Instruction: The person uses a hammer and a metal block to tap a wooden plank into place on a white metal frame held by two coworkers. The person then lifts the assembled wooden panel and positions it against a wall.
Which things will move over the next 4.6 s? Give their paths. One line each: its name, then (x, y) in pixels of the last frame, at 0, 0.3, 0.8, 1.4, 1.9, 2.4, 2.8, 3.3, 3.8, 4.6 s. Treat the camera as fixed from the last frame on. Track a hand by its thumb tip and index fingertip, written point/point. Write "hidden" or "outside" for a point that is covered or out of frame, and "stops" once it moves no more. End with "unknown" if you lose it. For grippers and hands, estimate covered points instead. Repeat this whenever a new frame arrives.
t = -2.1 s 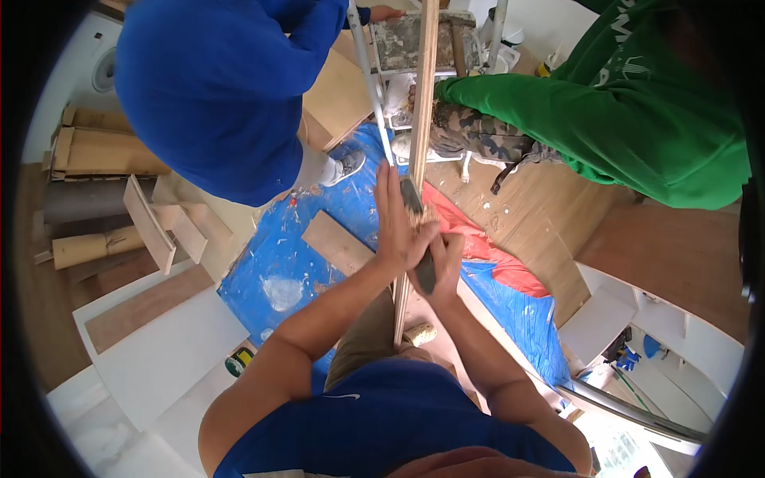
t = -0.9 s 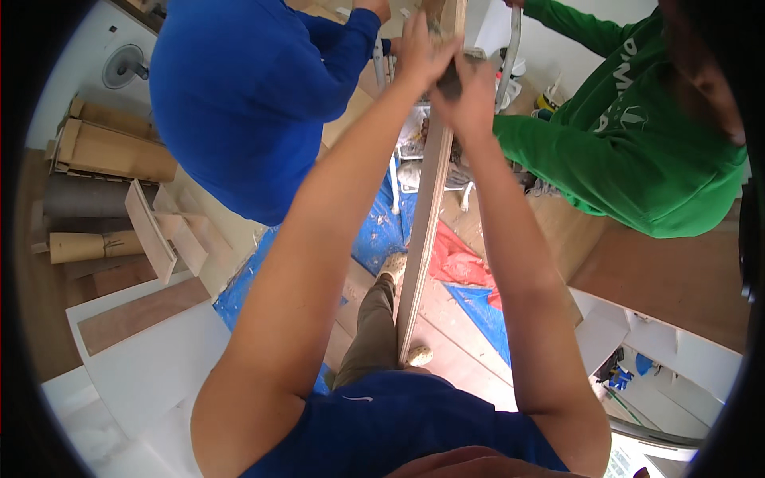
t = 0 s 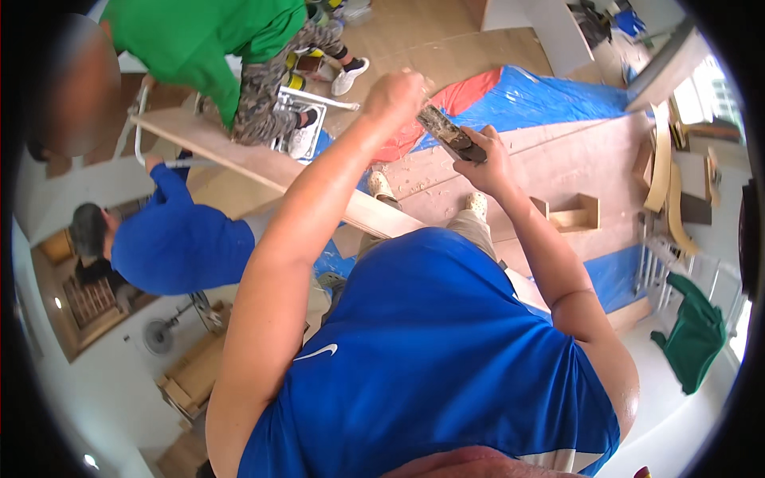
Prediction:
metal hand plane: (449, 133) (474, 149) (439, 122) (254, 162) (261, 143) (254, 155) (262, 174) (208, 150) (162, 130) (201, 139)
left hand: (421, 100)/(424, 94) (462, 110)/(469, 90) (378, 122)/(358, 100) (265, 154)/(234, 154) (267, 140)/(241, 134) (248, 137)/(225, 129) (251, 162)/(234, 156) (191, 138)/(176, 141) (140, 124)/(128, 128) (187, 123)/(167, 129)
right hand: (461, 162)/(463, 129) (485, 147)/(469, 140) (453, 135)/(438, 122) (271, 174)/(250, 149) (280, 161)/(258, 131) (267, 166)/(241, 144) (278, 182)/(254, 160) (216, 159)/(194, 146) (168, 141)/(153, 130) (211, 147)/(194, 131)

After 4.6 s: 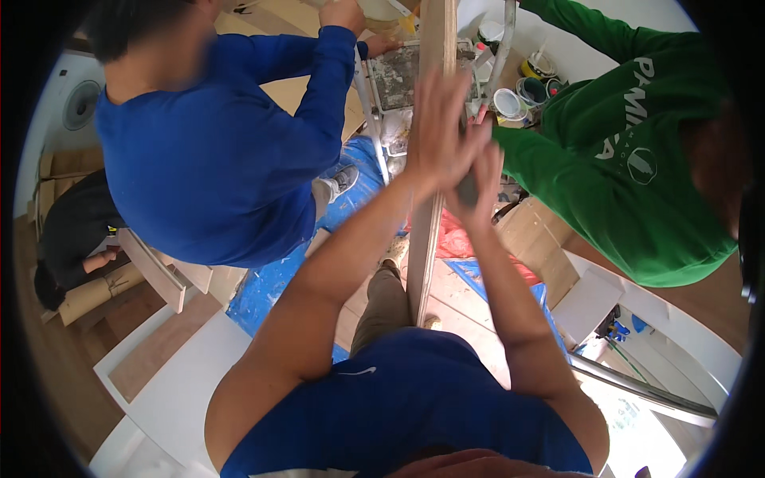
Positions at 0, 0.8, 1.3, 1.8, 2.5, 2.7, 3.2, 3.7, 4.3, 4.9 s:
metal hand plane: (465, 167) (460, 192) (466, 106) outside outside (468, 46) outside (469, 87) (465, 134) (467, 109)
left hand: (489, 131)/(468, 74) (485, 170)/(470, 113) (492, 82)/(466, 26) outside outside (497, 15)/outside outside (489, 34)/outside (491, 99)/(473, 46) (487, 64)/(467, 18)
right hand: (442, 171)/(468, 135) (438, 200)/(467, 159) (444, 122)/(474, 81) outside outside (444, 52)/(467, 22) outside (446, 87)/(470, 53) (441, 140)/(470, 100) (444, 113)/(471, 77)

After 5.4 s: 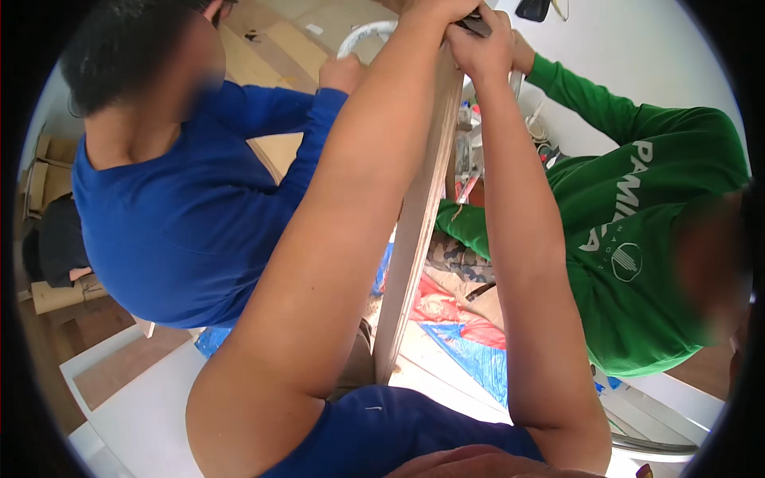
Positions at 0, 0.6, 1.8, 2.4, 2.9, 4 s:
metal hand plane: (471, 22) (463, 149) (461, 56) (463, 124) (443, 240) (383, 196)
left hand: outside (492, 100)/(475, 52) (481, 13)/outside (488, 72)/(475, 34) (476, 201)/(473, 151) (385, 175)/(393, 178)
right hand: (444, 32)/(473, 8) (435, 147)/(468, 113) (434, 58)/(466, 28) (432, 128)/(468, 91) (420, 243)/(459, 209) (381, 257)/(396, 185)

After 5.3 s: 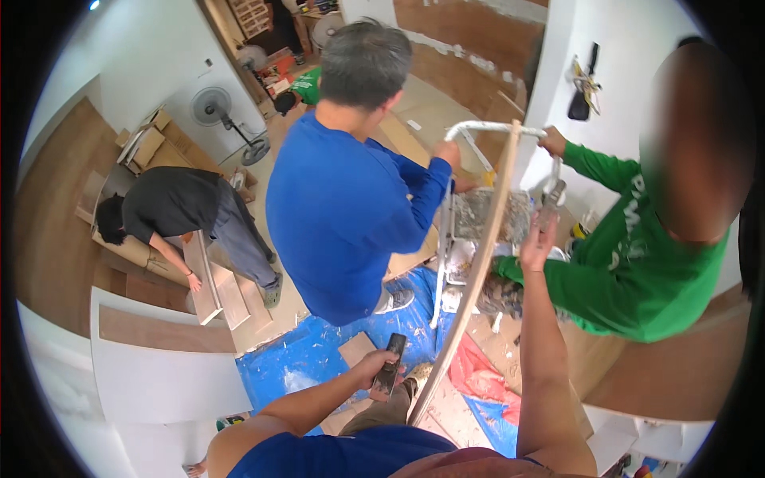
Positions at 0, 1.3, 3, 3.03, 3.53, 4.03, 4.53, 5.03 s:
metal hand plane: (390, 364) (431, 389) (367, 375) (369, 373) (395, 354) (451, 342) (447, 375) (447, 376)
claw hammer with wooden handle: (547, 213) (463, 455) (514, 219) (517, 220) (512, 226) (505, 234) stops
left hand: (395, 357)/(398, 359) (435, 379)/(436, 376) (372, 368)/(368, 368) (374, 367)/(371, 367) (391, 345)/(396, 345) (434, 327)/(448, 325) (453, 366)/(432, 334) (463, 359)/(445, 323)
right hand: (535, 215)/(538, 208) (445, 462)/(447, 456) (495, 217)/(508, 210) (497, 216)/(511, 209) (500, 265)/(506, 255) (442, 409)/(470, 349) (434, 394)/(463, 376) (434, 388)/(465, 369)

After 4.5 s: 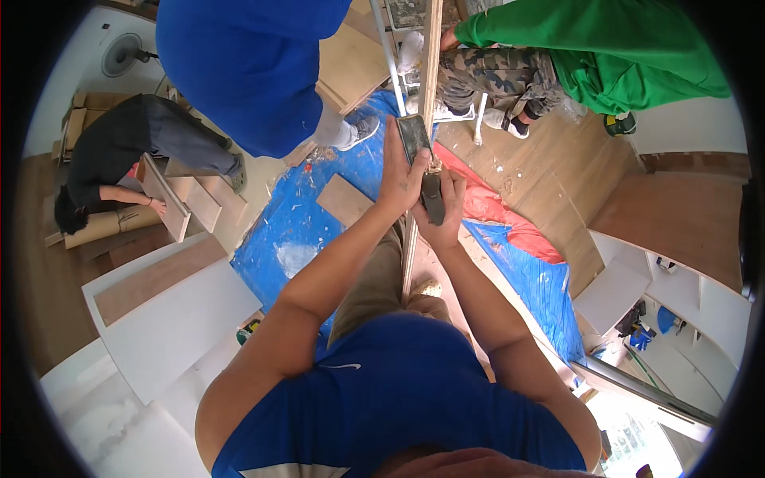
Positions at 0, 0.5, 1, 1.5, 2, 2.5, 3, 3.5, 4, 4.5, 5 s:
metal hand plane: (423, 167) (424, 168) (433, 91) (441, 76) (398, 70) (340, 182) (313, 233) (287, 199) (337, 283) (334, 308) (364, 352)
claw hammer with wooden handle: (459, 7) (459, 7) (459, 7) (459, 7) (459, 7) (481, 3) outside (508, 189) (441, 360) (476, 376) (459, 411)
left hand: (428, 152)/(392, 120) (438, 140)/(403, 102) (445, 79)/(407, 40) (449, 46)/(418, 15) (377, 76)/(392, 77) (337, 197)/(332, 179) (309, 239)/(307, 226) (305, 209)/(309, 214) (340, 272)/(361, 267) (340, 295)/(361, 297) (380, 366)/(397, 345)
right hand: (415, 198)/(444, 164) (413, 190)/(444, 154) (424, 129)/(450, 86) (429, 109)/(452, 66) (393, 110)/(417, 53) (468, 5)/(481, 3) (478, 1)/(482, 1) (493, 183)/(484, 174) (426, 380)/(429, 367) (459, 382)/(461, 373) (437, 425)/(441, 414)

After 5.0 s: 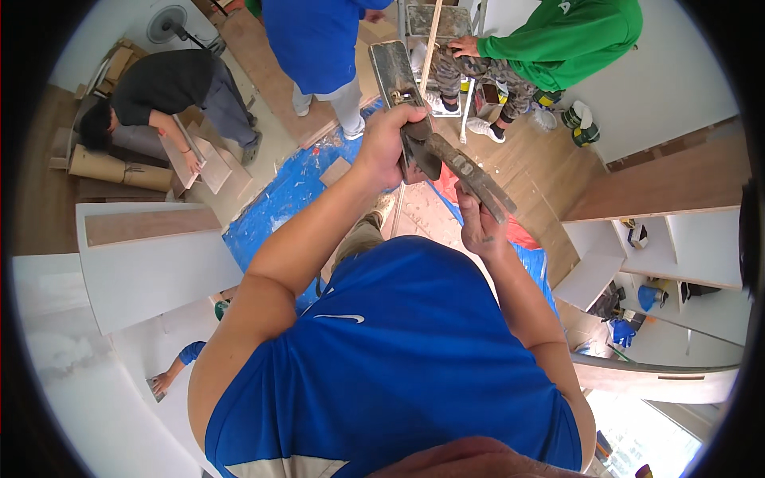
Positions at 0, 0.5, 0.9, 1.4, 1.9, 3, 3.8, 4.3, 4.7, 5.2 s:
metal hand plane: (404, 108) (405, 113) (400, 129) (413, 169) (413, 155) (421, 108) (412, 113) (422, 100) (426, 86) (419, 94)
claw hammer with wooden handle: (471, 189) (497, 209) (483, 202) (431, 179) (432, 158) (459, 223) (470, 249) (469, 259) (465, 270) (468, 274)
left hand: (415, 110)/(423, 110) (416, 114)/(425, 114) (411, 127)/(407, 134) (409, 164)/(412, 168) (419, 186)/(401, 151) (430, 126)/(410, 99) (423, 126)/(405, 99) (432, 109)/(415, 81) (438, 95)/(420, 69) (429, 105)/(414, 78)
right hand: (455, 197)/(457, 188) (477, 209)/(475, 201) (466, 201)/(470, 203) (418, 172)/(425, 173) (418, 158)/(425, 155) (447, 220)/(449, 221) (459, 245)/(462, 245) (459, 253)/(462, 254) (457, 265)/(460, 265) (458, 267)/(461, 269)

